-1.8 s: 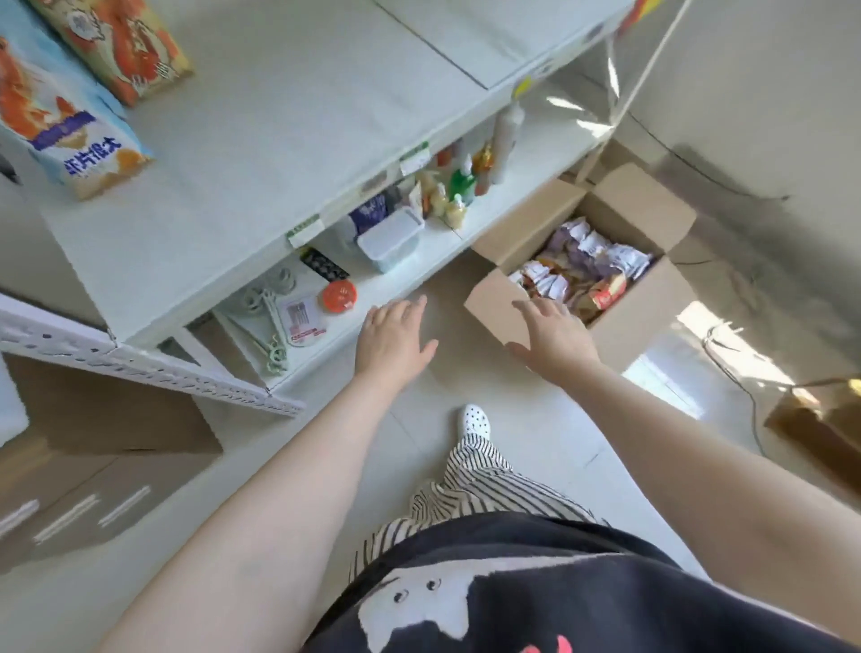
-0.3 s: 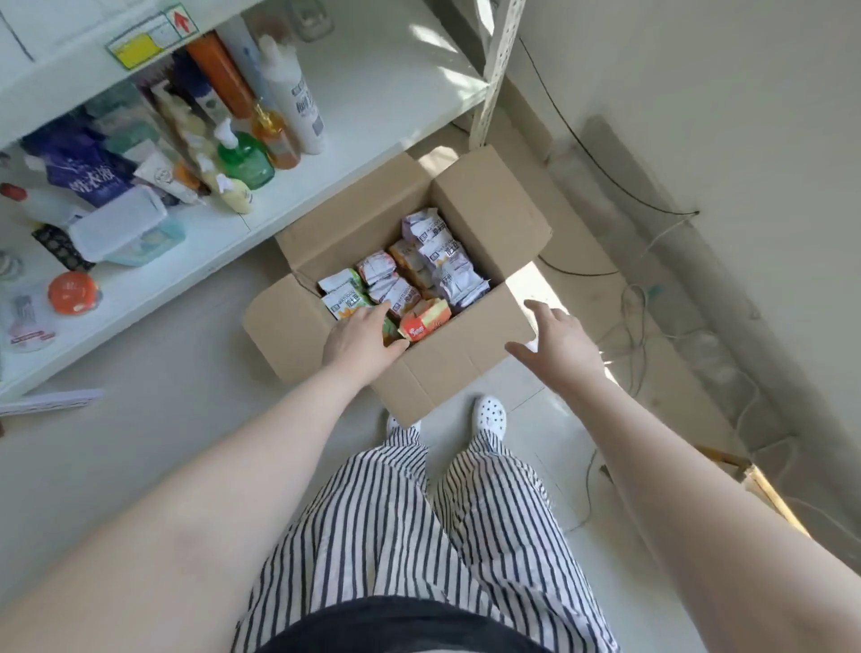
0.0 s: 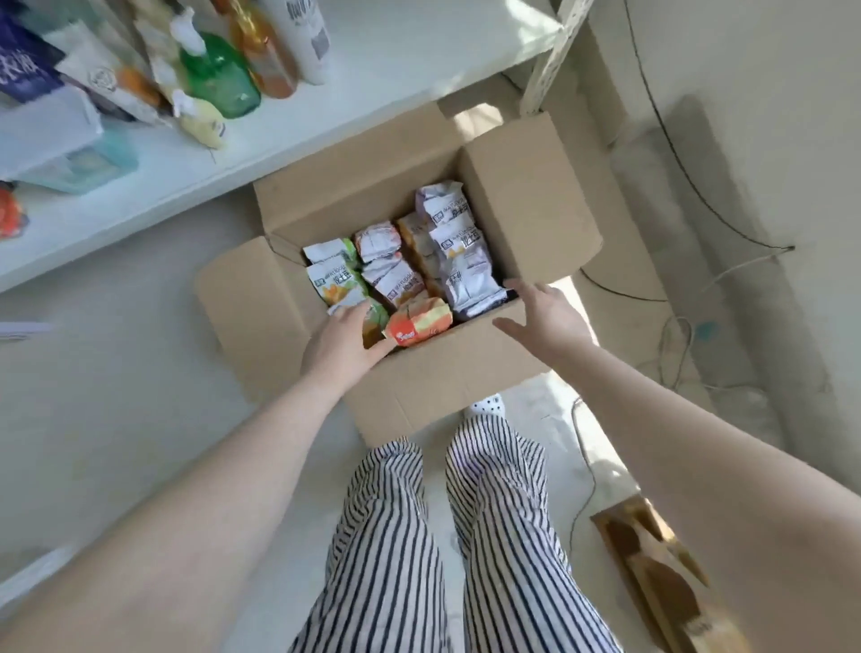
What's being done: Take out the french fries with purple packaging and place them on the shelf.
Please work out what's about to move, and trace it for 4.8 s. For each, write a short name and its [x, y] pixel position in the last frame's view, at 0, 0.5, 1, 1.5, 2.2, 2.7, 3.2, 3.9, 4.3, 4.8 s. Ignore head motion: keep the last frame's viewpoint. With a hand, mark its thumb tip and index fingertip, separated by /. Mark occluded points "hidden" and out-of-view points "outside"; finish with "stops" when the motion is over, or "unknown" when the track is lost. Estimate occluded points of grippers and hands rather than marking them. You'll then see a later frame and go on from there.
orange shrimp chips bag: [420, 322] [427, 319] [420, 310] [375, 298] outside outside outside hidden hidden hidden
purple french fries bag: [470, 280] [470, 280] [464, 275] [465, 270] [247, 550] outside outside hidden outside outside
left hand: [394, 338]/[370, 299] [430, 338]/[410, 310] [408, 307]/[401, 309] [346, 286]/[331, 290] outside outside outside unknown
right hand: [495, 319]/[511, 281] [476, 303]/[480, 290] [469, 273]/[477, 271] [483, 240]/[499, 245] [212, 445]/[268, 417] outside outside unknown

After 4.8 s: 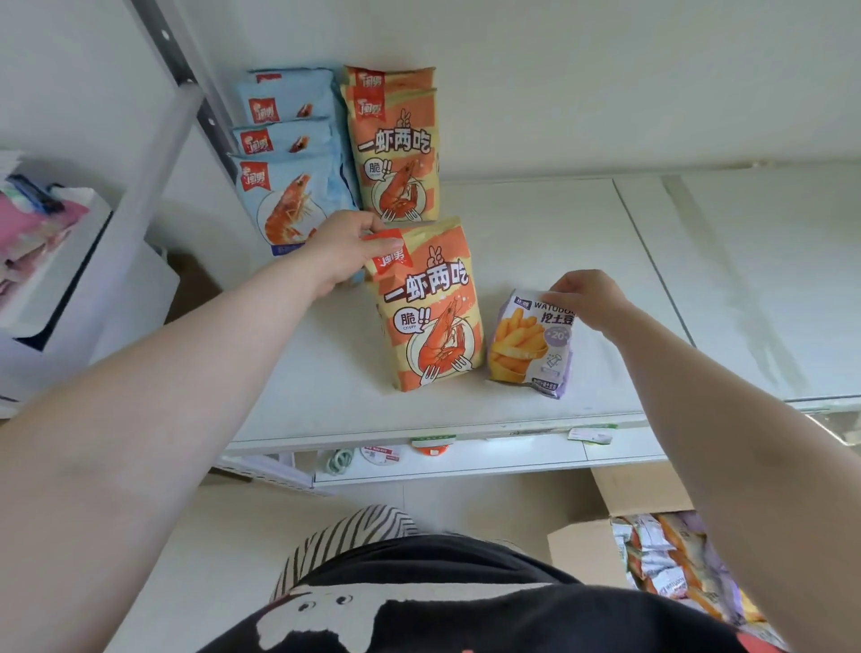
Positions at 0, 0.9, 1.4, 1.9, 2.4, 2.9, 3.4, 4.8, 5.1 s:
orange shrimp chips bag: [428, 306] [429, 253] [417, 236] [407, 193] [394, 193] [393, 192] [400, 195] stops
purple french fries bag: [533, 343] [500, 354] [500, 354] [500, 354] [500, 354] [500, 354] [500, 354] [561, 303] [557, 292]
left hand: [403, 239]/[393, 240] [415, 195]/[406, 187] [407, 192]/[394, 164] [397, 175]/[386, 110] [403, 168]/[387, 86] [401, 160]/[386, 87] [484, 231]/[463, 197] [552, 286]/[553, 253] [551, 267]/[553, 243]
right hand: [540, 297]/[550, 301] [420, 267]/[456, 219] [415, 275]/[446, 228] [406, 219]/[445, 190] [399, 227]/[425, 189] [397, 227]/[434, 195] [515, 246]/[549, 231] [547, 335]/[568, 294] [540, 326]/[565, 279]

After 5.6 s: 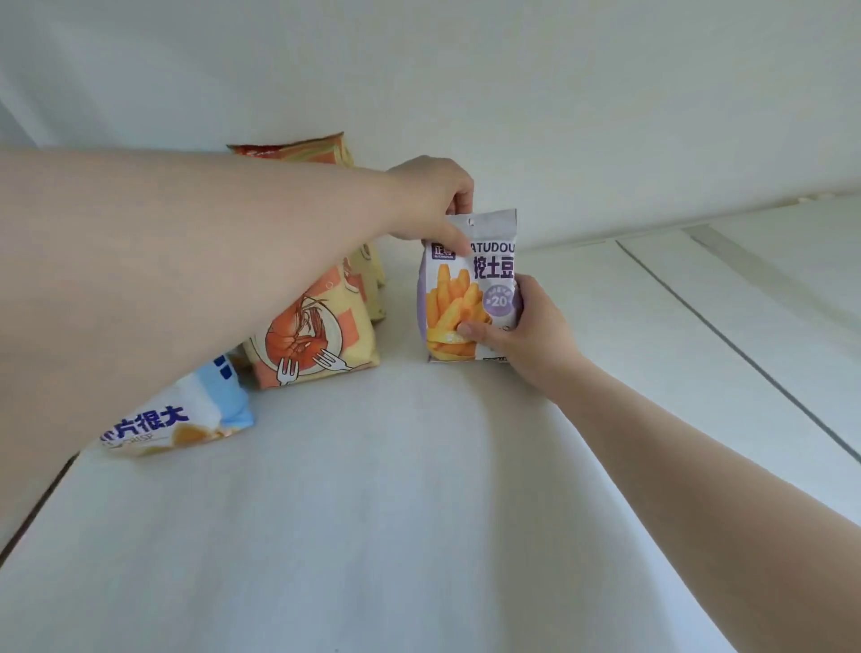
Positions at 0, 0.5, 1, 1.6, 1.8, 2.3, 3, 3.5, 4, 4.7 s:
purple french fries bag: [468, 287] [422, 238] [407, 229] [407, 228] [408, 229] [397, 219] [397, 219] hidden hidden hidden
left hand: [473, 254]/[462, 220] [423, 212]/[409, 181] [402, 217]/[393, 171] [403, 211]/[394, 164] [403, 198]/[393, 161] [488, 283]/[502, 250] unknown
right hand: [461, 329]/[492, 282] [417, 268]/[442, 239] [402, 257]/[428, 227] [408, 252]/[443, 217] [416, 252]/[454, 217] [571, 349]/[594, 275] unknown

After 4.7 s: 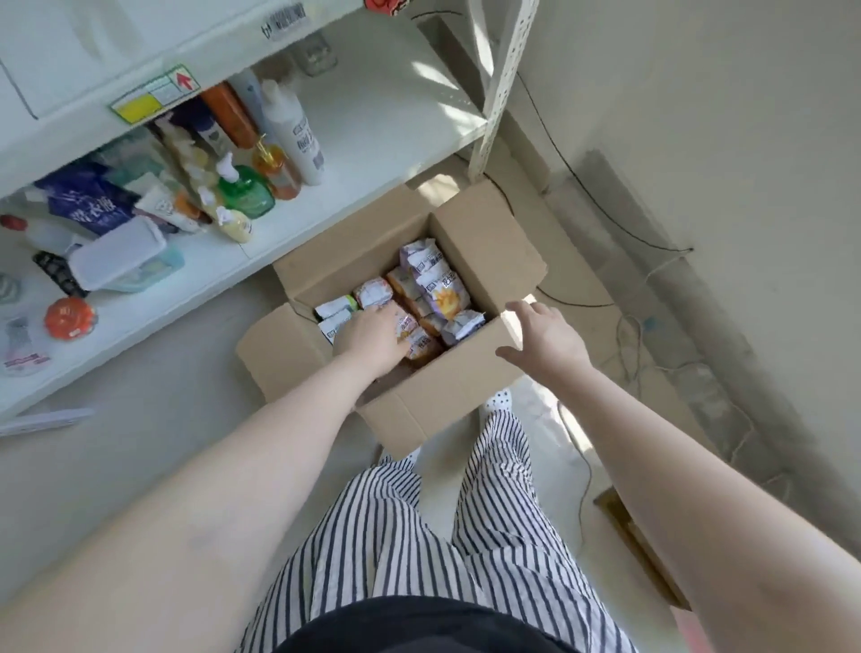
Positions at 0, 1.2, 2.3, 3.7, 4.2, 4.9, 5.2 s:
purple french fries bag: [443, 289] [444, 290] [402, 275] outside outside outside outside
purple french fries bag: [463, 326] [458, 326] [462, 295] [81, 562] outside outside outside
left hand: [405, 339]/[396, 310] [434, 283]/[422, 286] [383, 271]/[380, 261] outside outside outside outside
right hand: [498, 348]/[512, 303] [461, 328]/[456, 313] [453, 275]/[463, 276] [5, 536]/[27, 538] outside outside outside

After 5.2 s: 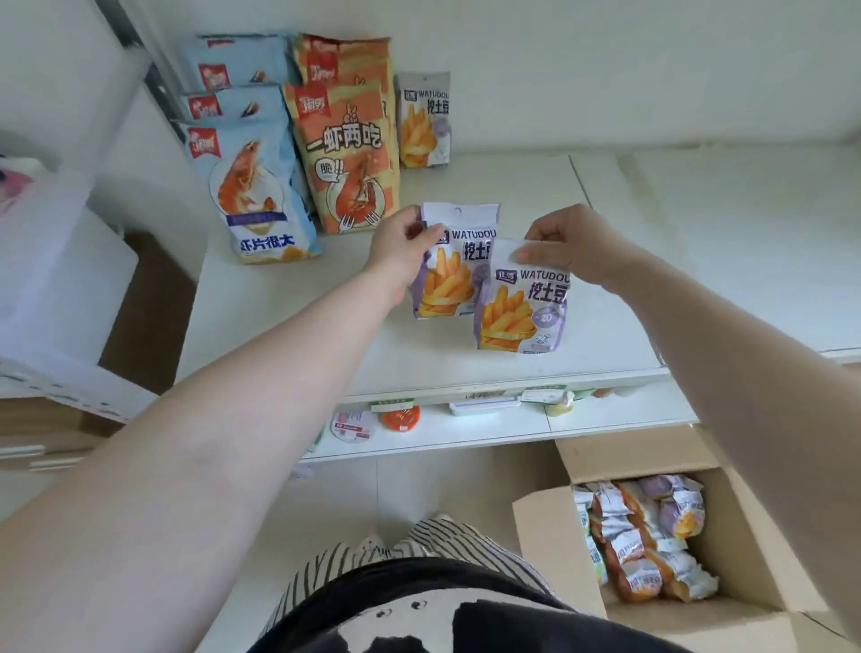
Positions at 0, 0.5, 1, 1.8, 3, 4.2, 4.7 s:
purple french fries bag: [453, 260] [427, 248] [429, 232] [439, 230] [465, 237] [471, 219] [485, 214]
purple french fries bag: [522, 298] [478, 293] [465, 282] [452, 289] [464, 293] [475, 277] [470, 276]
left hand: [436, 228]/[441, 217] [431, 212]/[428, 201] [435, 214]/[428, 214] [454, 247]/[449, 225] [466, 262]/[444, 241] [466, 297]/[428, 221] [468, 250]/[469, 222]
right hand: [513, 256]/[535, 263] [463, 257]/[476, 255] [452, 250]/[466, 234] [436, 294]/[471, 243] [458, 327]/[487, 267] [469, 318]/[487, 249] [465, 324]/[489, 260]

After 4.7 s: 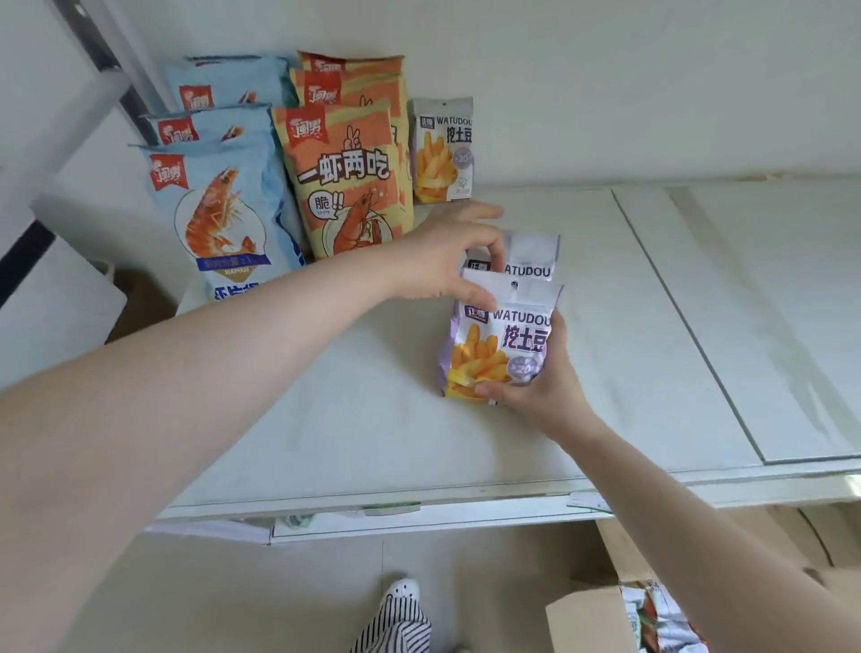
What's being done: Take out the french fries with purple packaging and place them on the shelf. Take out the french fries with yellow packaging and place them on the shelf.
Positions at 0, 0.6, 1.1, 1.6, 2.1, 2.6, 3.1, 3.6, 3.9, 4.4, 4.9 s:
purple french fries bag: [522, 261] [491, 165] [471, 134] [468, 133] [467, 131] [465, 130] [452, 140] [452, 140] [452, 140] hidden hidden
purple french fries bag: [499, 338] [470, 236] [450, 202] [448, 201] [448, 198] [447, 198] [451, 207] [451, 207] [451, 207] hidden hidden
left hand: [497, 306]/[499, 269] [475, 202]/[458, 171] [459, 184]/[437, 139] [456, 174]/[434, 139] [458, 170]/[428, 140] [452, 175]/[477, 103] [473, 244]/[485, 191] [583, 646]/[599, 556] outside outside outside
right hand: [491, 399]/[522, 316] [465, 279]/[487, 225] [442, 240]/[465, 188] [433, 230]/[496, 168] [423, 241]/[491, 169] [425, 236]/[493, 174] [507, 285]/[547, 213] outside/[704, 585] outside outside outside

